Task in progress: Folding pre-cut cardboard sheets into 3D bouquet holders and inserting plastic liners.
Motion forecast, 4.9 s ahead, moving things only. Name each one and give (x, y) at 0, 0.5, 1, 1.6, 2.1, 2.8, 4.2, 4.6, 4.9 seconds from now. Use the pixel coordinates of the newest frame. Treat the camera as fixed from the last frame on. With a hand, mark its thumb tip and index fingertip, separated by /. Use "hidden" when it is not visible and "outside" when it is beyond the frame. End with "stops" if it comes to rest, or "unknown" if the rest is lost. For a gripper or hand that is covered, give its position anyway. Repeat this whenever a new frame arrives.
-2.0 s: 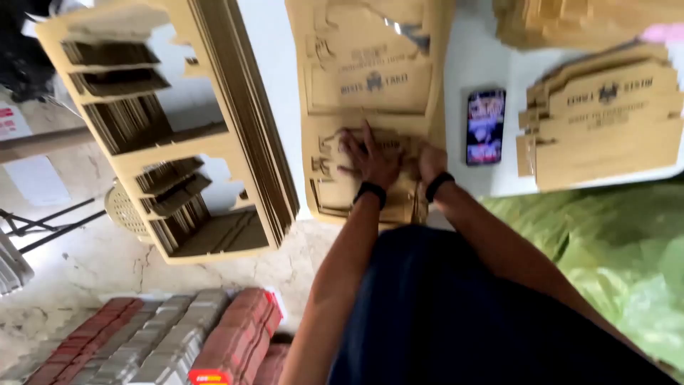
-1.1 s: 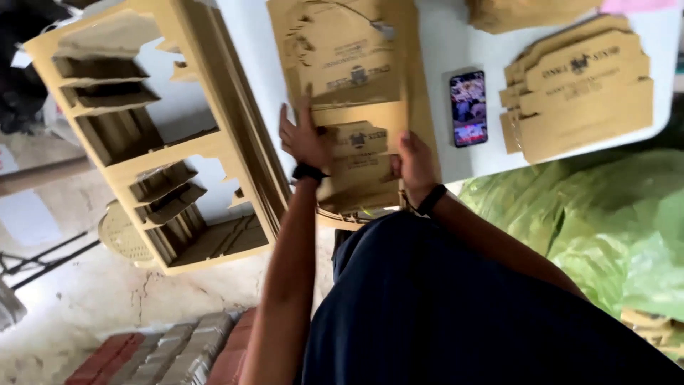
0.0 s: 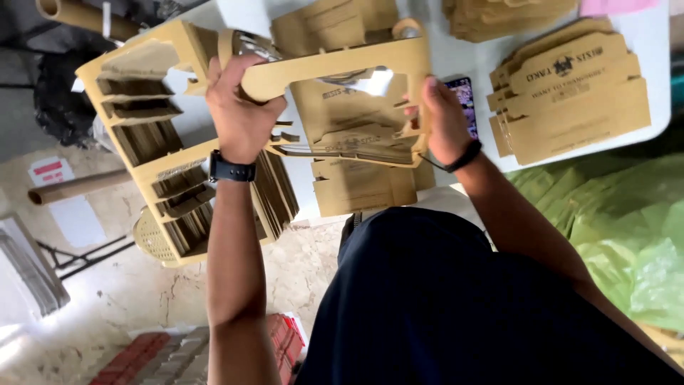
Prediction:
brown cardboard cut-out frame: (337, 64) (356, 113) (218, 98) (168, 199) (156, 164) (216, 148) (205, 149) (207, 146) (203, 150)
left hand: (273, 93)/(267, 65) (273, 168)/(251, 146) (60, 216)/(1, 208) (52, 287)/(10, 271) (66, 224)/(30, 209) (156, 181)/(155, 164) (131, 153)/(126, 158) (135, 153)/(127, 150) (140, 143)/(124, 156)
right hand: (430, 79)/(410, 84) (404, 100)/(404, 60) (256, 122)/(246, 92) (175, 230)/(147, 196) (155, 192)/(126, 164) (221, 162)/(225, 136) (369, 214)/(376, 210) (381, 214)/(398, 212) (369, 211)/(373, 206)

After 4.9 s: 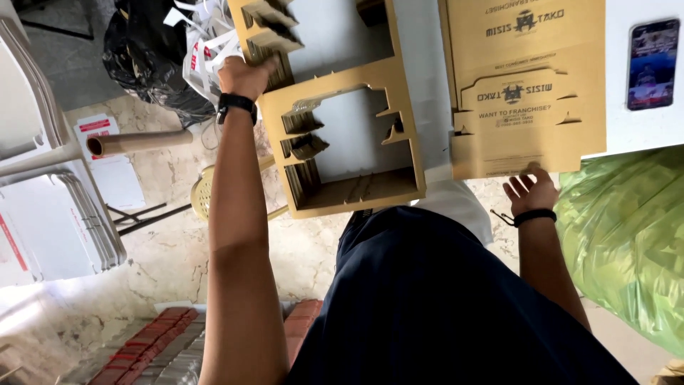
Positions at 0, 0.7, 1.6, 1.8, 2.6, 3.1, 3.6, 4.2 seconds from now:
brown cardboard cut-out frame: (329, 84) (334, 80) (329, 81) (323, 84) (314, 86) stops
bunch of printed die-cut box blanks: (515, 123) (511, 122) (514, 122) (519, 125) outside outside outside outside
bunch of printed foil-backed cardboard sheets: (524, 30) (524, 30) (524, 30) (524, 30) (524, 30) (524, 30) (524, 30) (556, 30)
left hand: (278, 59)/(256, 74) (301, 188)/(287, 186) (309, 190)/(280, 181) (304, 180)/(256, 161) (460, 96)/(419, 70) (570, 132)/(563, 105) (477, 166)/(450, 157) (483, 157)/(463, 157)
right hand: (529, 169)/(530, 166) (519, 167)/(521, 163) (523, 158)/(524, 163) (526, 155)/(532, 158) outside outside outside (593, 133)/(603, 120)

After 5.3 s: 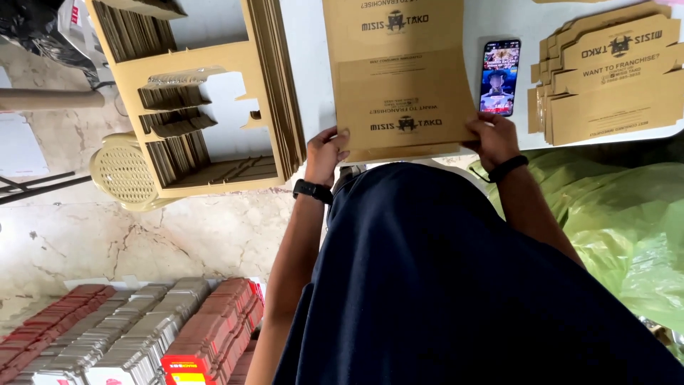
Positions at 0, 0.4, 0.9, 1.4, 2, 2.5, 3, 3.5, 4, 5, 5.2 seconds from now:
bunch of printed foil-backed cardboard sheets: (398, 45) (396, 47) (396, 41) (396, 44) (397, 42) (399, 37) (393, 43) (400, 19) (397, 28) stops
left hand: (351, 130)/(344, 127) (363, 138)/(347, 141) (360, 140)/(346, 140) (357, 136)/(343, 138) (361, 122)/(357, 122) (366, 102)/(358, 105) (337, 100)/(323, 93) (353, 13)/(324, 3) outside/(346, 18) (343, 74)/(348, 48) (334, 78)/(334, 58)
right hand: (468, 120)/(477, 115) (447, 130)/(461, 122) (449, 126)/(459, 124) (449, 123)/(461, 123) (465, 108)/(465, 109) (482, 90)/(459, 98) (459, 58)/(460, 59) outside outside (474, 53)/(471, 45) (484, 73)/(485, 73)

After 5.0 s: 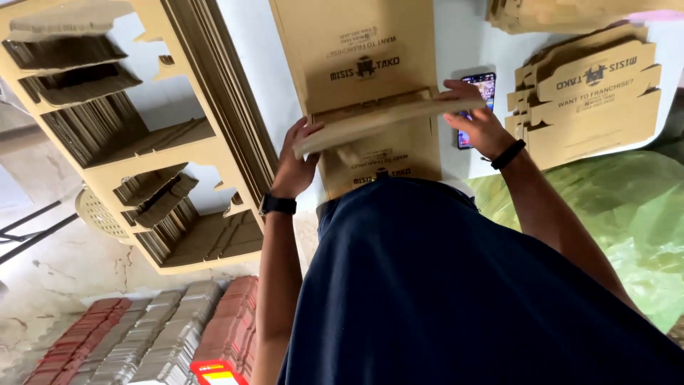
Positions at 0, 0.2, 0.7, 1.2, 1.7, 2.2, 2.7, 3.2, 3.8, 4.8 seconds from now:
bunch of printed foil-backed cardboard sheets: (369, 94) (369, 100) (374, 111) (376, 112) (370, 110) (369, 118) (370, 104) stops
left hand: (319, 148)/(320, 124) (310, 158)/(307, 133) (345, 181)/(332, 166) (361, 222)/(337, 182) (347, 196)/(329, 187) (349, 190)/(332, 182) (349, 185)/(323, 170) (350, 188)/(346, 184) (352, 185)/(329, 183) (336, 161)/(323, 174)
right hand: (446, 114)/(443, 107) (457, 142)/(459, 140) (437, 163)/(448, 141) (430, 208)/(431, 170) (437, 198)/(431, 171) (348, 209)/(362, 214) (357, 199)/(369, 199) (353, 188)/(358, 194) (355, 191)/(360, 194) (333, 157)/(348, 169)

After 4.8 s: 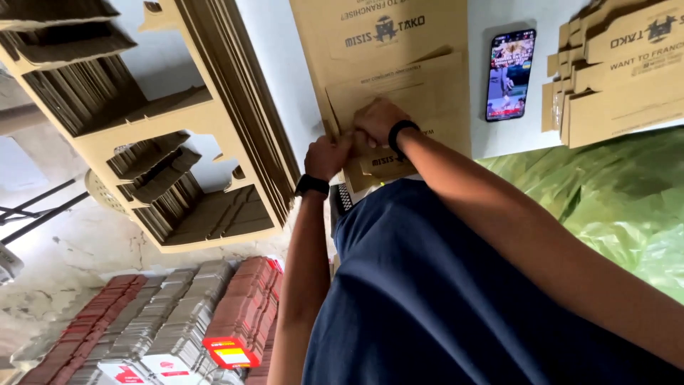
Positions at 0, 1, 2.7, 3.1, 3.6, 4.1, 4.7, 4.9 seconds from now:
bunch of printed foil-backed cardboard sheets: (389, 62) (389, 61) (390, 76) (395, 69) stops
left hand: (352, 131)/(336, 148) (347, 136)/(335, 149) (346, 145)/(349, 138) (372, 159)/(338, 149) (375, 176)/(341, 157) (459, 111)/(410, 60) (464, 125)/(421, 67) (469, 132)/(426, 75)
right hand: (348, 126)/(365, 140) (358, 135)/(369, 146) (371, 132)/(380, 133) (365, 152)/(372, 151) (467, 129)/(472, 134) (452, 138)/(458, 144) (470, 138)/(472, 132) (461, 144)/(465, 142)

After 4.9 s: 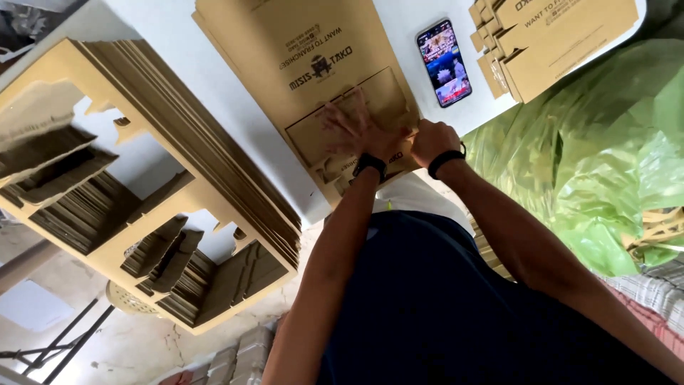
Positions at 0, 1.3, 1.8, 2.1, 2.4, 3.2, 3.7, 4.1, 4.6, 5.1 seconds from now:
left hand: (413, 124)/(358, 91) (409, 148)/(376, 82) (412, 142)/(375, 82) (410, 141)/(376, 82) (409, 144)/(374, 83) (413, 140)/(374, 84) (407, 134)/(374, 82) (403, 121)/(373, 83) (403, 122)/(374, 83) (410, 124)/(372, 77)
right hand: (419, 136)/(422, 133) (400, 122)/(407, 136) (413, 123)/(405, 135) (414, 116)/(404, 133) (411, 106)/(408, 131) (418, 110)/(402, 132) (421, 100)/(403, 131) (424, 117)/(407, 134) (416, 116)/(405, 131) (406, 115)/(417, 126)

